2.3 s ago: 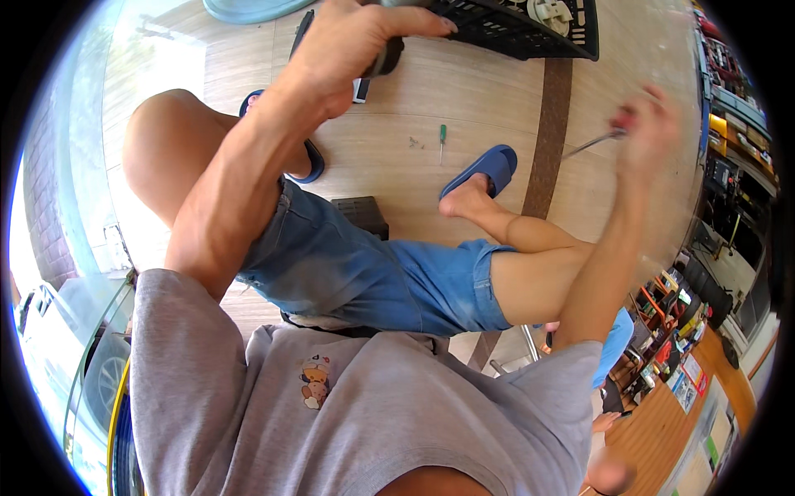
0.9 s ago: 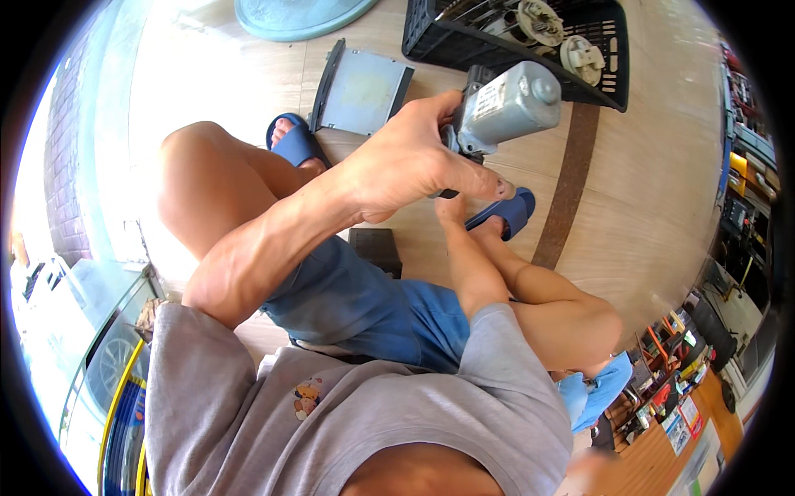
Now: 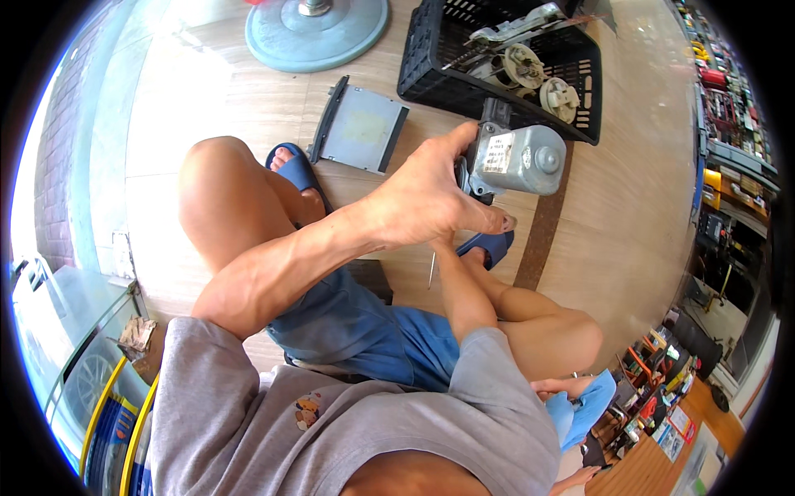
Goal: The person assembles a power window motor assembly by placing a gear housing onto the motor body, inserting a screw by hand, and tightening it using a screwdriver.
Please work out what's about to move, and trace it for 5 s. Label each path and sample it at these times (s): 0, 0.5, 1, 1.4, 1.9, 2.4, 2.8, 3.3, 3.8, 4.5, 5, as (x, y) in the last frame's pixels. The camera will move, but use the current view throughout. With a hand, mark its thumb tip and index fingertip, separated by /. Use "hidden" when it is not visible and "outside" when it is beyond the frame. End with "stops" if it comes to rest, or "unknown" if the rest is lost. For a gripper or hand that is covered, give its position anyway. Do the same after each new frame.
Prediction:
silver and black power window motor: (503, 157) (530, 139) (545, 162) (546, 162) (549, 155) (552, 156) (550, 156) (548, 155) (548, 161) (550, 149) (563, 181)
red-handled screwdriver: (432, 264) (579, 222) (557, 290) (553, 273) (555, 255) (564, 250) (561, 246) (559, 243) (595, 280) (680, 322) (658, 298)
small metal housing screw: hidden hidden (534, 214) (525, 200) (529, 189) (537, 185) (536, 183) (536, 183) hidden hidden (549, 205)
left hand: (507, 225)/(498, 167) (539, 220)/(529, 149) (544, 218)/(541, 140) (540, 202)/(519, 139) (526, 177)/(511, 120) (528, 178)/(510, 116) (529, 181)/(507, 117) (532, 183)/(507, 121) (545, 201)/(522, 147) (560, 209)/(519, 165) (558, 226)/(526, 178)
right hand: (437, 207)/(440, 205) (581, 174)/(582, 167) (529, 225)/(547, 213) (526, 214)/(535, 203) (531, 198)/(543, 185) (533, 200)/(547, 189) (532, 192)/(548, 189) (520, 191)/(544, 185) (640, 228)/(633, 219) unknown

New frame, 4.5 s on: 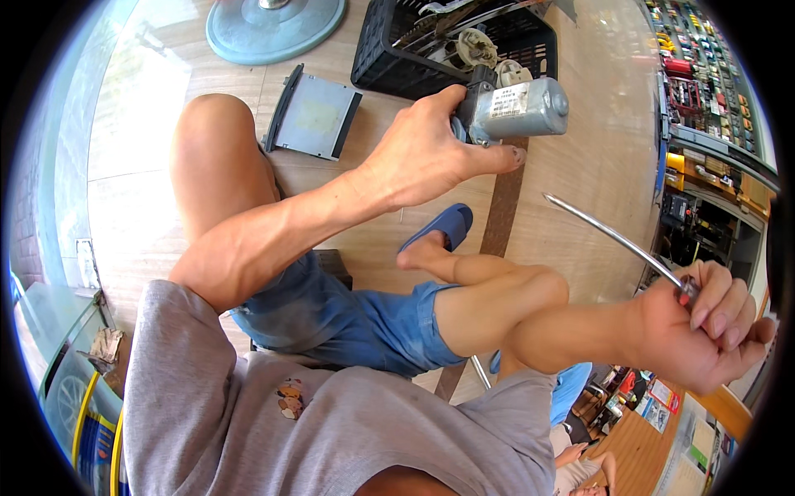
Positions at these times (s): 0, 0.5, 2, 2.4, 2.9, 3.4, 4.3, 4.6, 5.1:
silver and black power window motor: (499, 109) (514, 140) (514, 141) (506, 129) (506, 147) (509, 143) (502, 142) (499, 146) (496, 138)
red-handled screwdriver: (656, 265) (629, 239) (624, 234) (637, 204) (628, 204) (629, 212) (618, 200) (616, 199) (613, 196)
small metal housing screw: hidden (502, 165) (497, 165) (495, 154) (494, 173) (497, 168) (487, 165) (487, 170) (484, 160)
left hand: (514, 164)/(470, 129) (513, 183)/(477, 141) (506, 181)/(476, 135) (512, 172)/(470, 135) (508, 186)/(466, 144) (504, 183)/(468, 140) (502, 182)/(458, 146) (502, 185)/(458, 148) (499, 180)/(453, 143)
right hand: (761, 339)/(764, 325) (753, 325)/(763, 291) (754, 307)/(750, 290) (727, 258)/(744, 210) (692, 222)/(751, 211) (701, 241)/(746, 209) (701, 232)/(732, 179) (684, 222)/(726, 185) (690, 217)/(722, 172)

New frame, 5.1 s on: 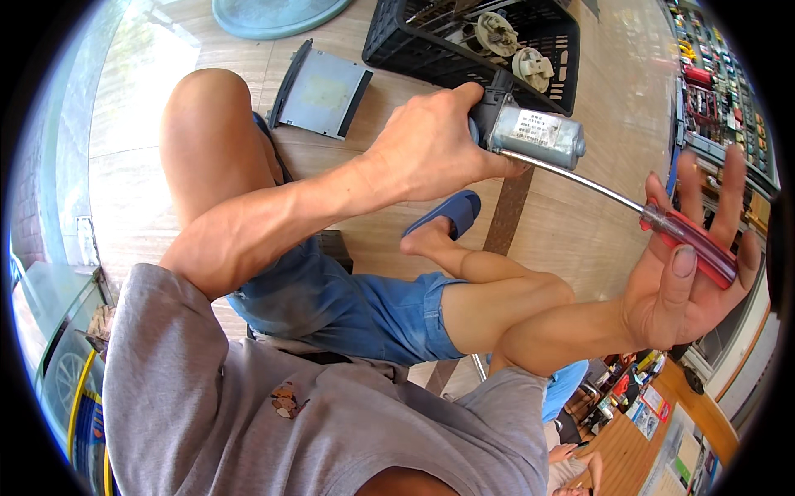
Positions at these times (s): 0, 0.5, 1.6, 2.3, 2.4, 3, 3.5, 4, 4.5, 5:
silver and black power window motor: (513, 128) (510, 118) (479, 93) (417, 128) (413, 133) (413, 138) (415, 135) (403, 130) (396, 135) (404, 139)
red-handled screwdriver: (637, 207) (634, 202) (578, 200) (487, 209) (478, 216) (470, 218) (467, 213) (466, 201) (457, 205) (450, 207)
small metal housing screw: (498, 150) (494, 141) (460, 114) (397, 142) (394, 147) (394, 153) (398, 148) (387, 144) (379, 149) (387, 156)
left hand: (513, 173)/(465, 129) (510, 160)/(460, 118) (457, 119)/(438, 64) (389, 140)/(380, 98) (382, 138)/(381, 92) (380, 142)/(384, 98) (377, 138)/(383, 96) (366, 135)/(373, 95) (361, 134)/(366, 100) (371, 139)/(383, 98)
right hand: (717, 246)/(751, 201) (701, 250)/(736, 201) (596, 243)/(631, 217) (489, 227)/(505, 203) (494, 223)/(483, 233) (470, 235)/(473, 218) (472, 224)/(481, 205) (464, 208)/(482, 192) (457, 212)/(460, 201) (459, 226)/(461, 208)

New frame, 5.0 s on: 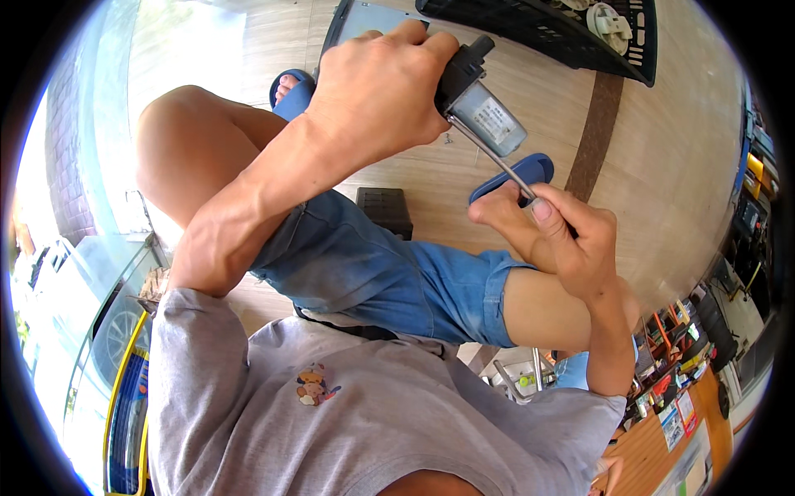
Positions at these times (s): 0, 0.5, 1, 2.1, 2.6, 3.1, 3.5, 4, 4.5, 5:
silver and black power window motor: (472, 100) (466, 105) (482, 108) (499, 83) (563, 124) (590, 180) (557, 105) (456, 73) (435, 54) (458, 94)
red-handled screwdriver: (524, 187) (520, 175) (525, 183) (670, 192) (634, 311) (600, 418) (664, 354) (556, 196) (505, 183) (515, 173)
left hand: (431, 99)/(443, 51) (423, 110)/(435, 61) (441, 105)/(453, 57) (468, 94)/(464, 45) (529, 114)/(602, 61) (551, 138)/(516, 105) (583, 127)/(549, 132) (514, 72)/(497, 59) (470, 71)/(463, 69) (481, 125)/(473, 127)
right hand: (533, 212)/(537, 189) (516, 203)/(528, 175) (533, 194)/(530, 206) (635, 179)/(619, 183) (574, 166)/(556, 137) (574, 208)/(562, 202) (523, 137)/(564, 135) (490, 102)/(500, 103) (474, 179)/(475, 182) (448, 138)/(461, 137)

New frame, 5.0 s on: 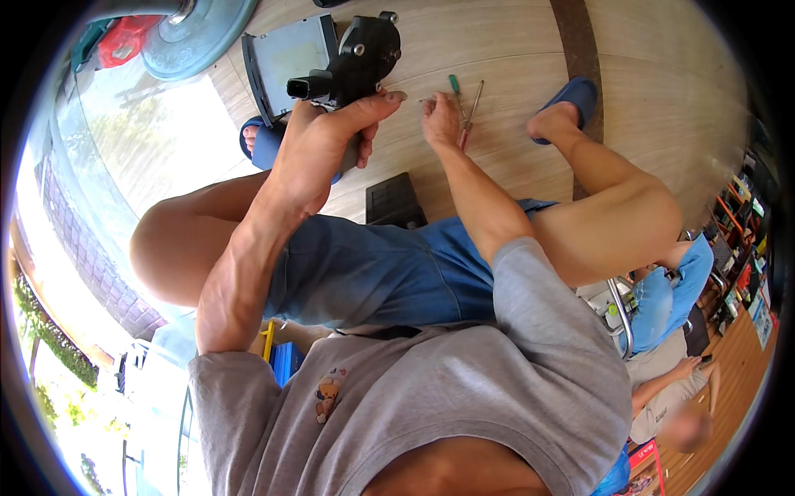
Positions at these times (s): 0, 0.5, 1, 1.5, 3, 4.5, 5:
silver and black power window motor: (352, 84) (368, 102) (395, 81) (341, 56) (349, 6) (197, 67) (237, 64)
silver mounting screw: (424, 102) hidden hidden hidden (466, 26) hidden hidden
left hand: (389, 100)/(393, 102) (395, 130)/(406, 128) (407, 128)/(444, 133) (370, 89)/(403, 82) (342, 23)/outside (193, 86)/(250, 35) (242, 49)/(280, 37)
right hand: (425, 103)/(438, 95) (420, 105)/(423, 102) (433, 104)/(434, 105) (421, 90)/(421, 96) (465, 41)/(480, 20) (670, 30)/(655, 17) (514, 37)/(515, 35)

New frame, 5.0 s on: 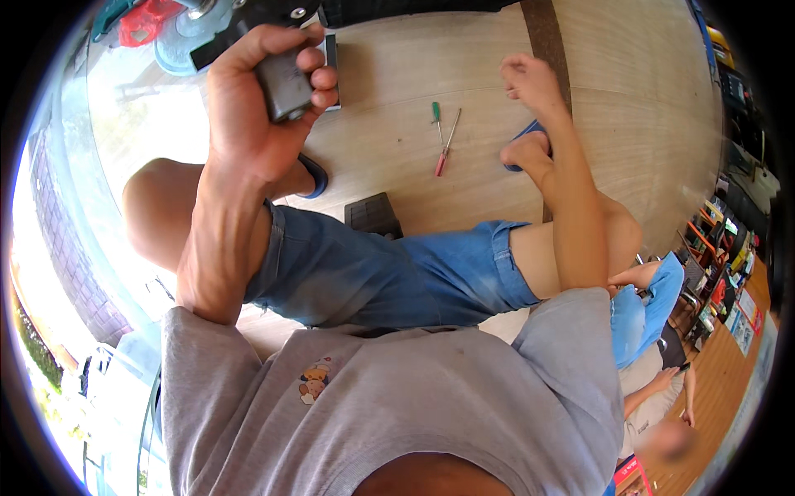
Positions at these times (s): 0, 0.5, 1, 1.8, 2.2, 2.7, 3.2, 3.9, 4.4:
silver and black power window motor: (276, 43) (311, 71) (356, 90) (390, 95) (389, 87) (425, 96) (446, 90) (442, 91) (449, 92)
silver mounting screw: hidden hidden hidden hidden hidden (485, 75) (470, 63) (468, 63) (479, 65)
left hand: (286, 31)/(316, 30) (338, 77)/(344, 84) (382, 122)/(385, 120) (411, 141)/(418, 138) (400, 139)/(426, 135) (449, 165)/(448, 157) (466, 154)/(463, 149) (460, 150)/(453, 155) (467, 143)/(462, 147)
right hand: (500, 68)/(502, 67) (432, 137)/(436, 130) (424, 139)/(429, 128) (419, 127)/(423, 123) (456, 74)/(456, 76) (488, 85)/(502, 65) (482, 80)/(486, 57) (480, 77)/(483, 56) (489, 79)/(494, 60)

